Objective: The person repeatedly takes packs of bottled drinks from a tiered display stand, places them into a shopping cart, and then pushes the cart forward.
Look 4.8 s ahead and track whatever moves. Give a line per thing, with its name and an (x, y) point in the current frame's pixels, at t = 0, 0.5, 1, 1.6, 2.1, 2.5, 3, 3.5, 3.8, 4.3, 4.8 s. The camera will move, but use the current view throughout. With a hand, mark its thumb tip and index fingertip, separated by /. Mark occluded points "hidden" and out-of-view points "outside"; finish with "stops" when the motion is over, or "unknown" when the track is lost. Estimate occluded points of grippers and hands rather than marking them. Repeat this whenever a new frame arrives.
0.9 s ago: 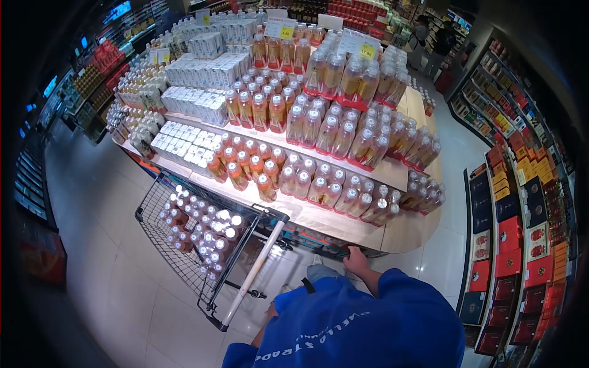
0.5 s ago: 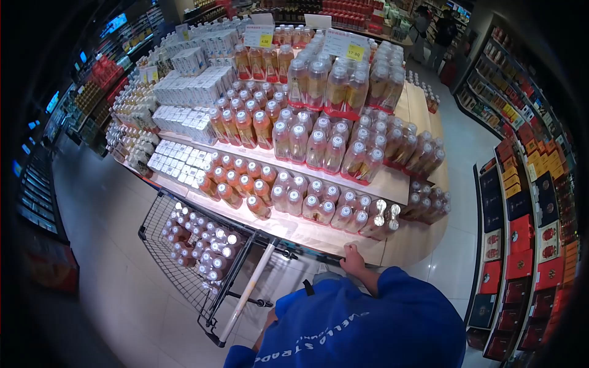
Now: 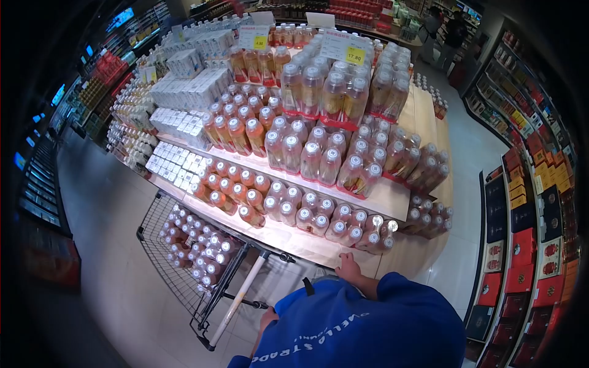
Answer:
left hand: (278, 313)/(272, 312) (282, 313)/(274, 310) (267, 314)/(266, 312) (252, 320)/(252, 323) (251, 326)/(251, 325) (248, 325)/(250, 325) (251, 327)/(253, 321) (257, 327)/(254, 326) (256, 325)/(253, 326) (258, 326)/(255, 324) (254, 327)/(252, 330)
right hand: (338, 269)/(341, 256) (339, 267)/(342, 257) (335, 266)/(341, 258) (327, 269)/(336, 263) stops

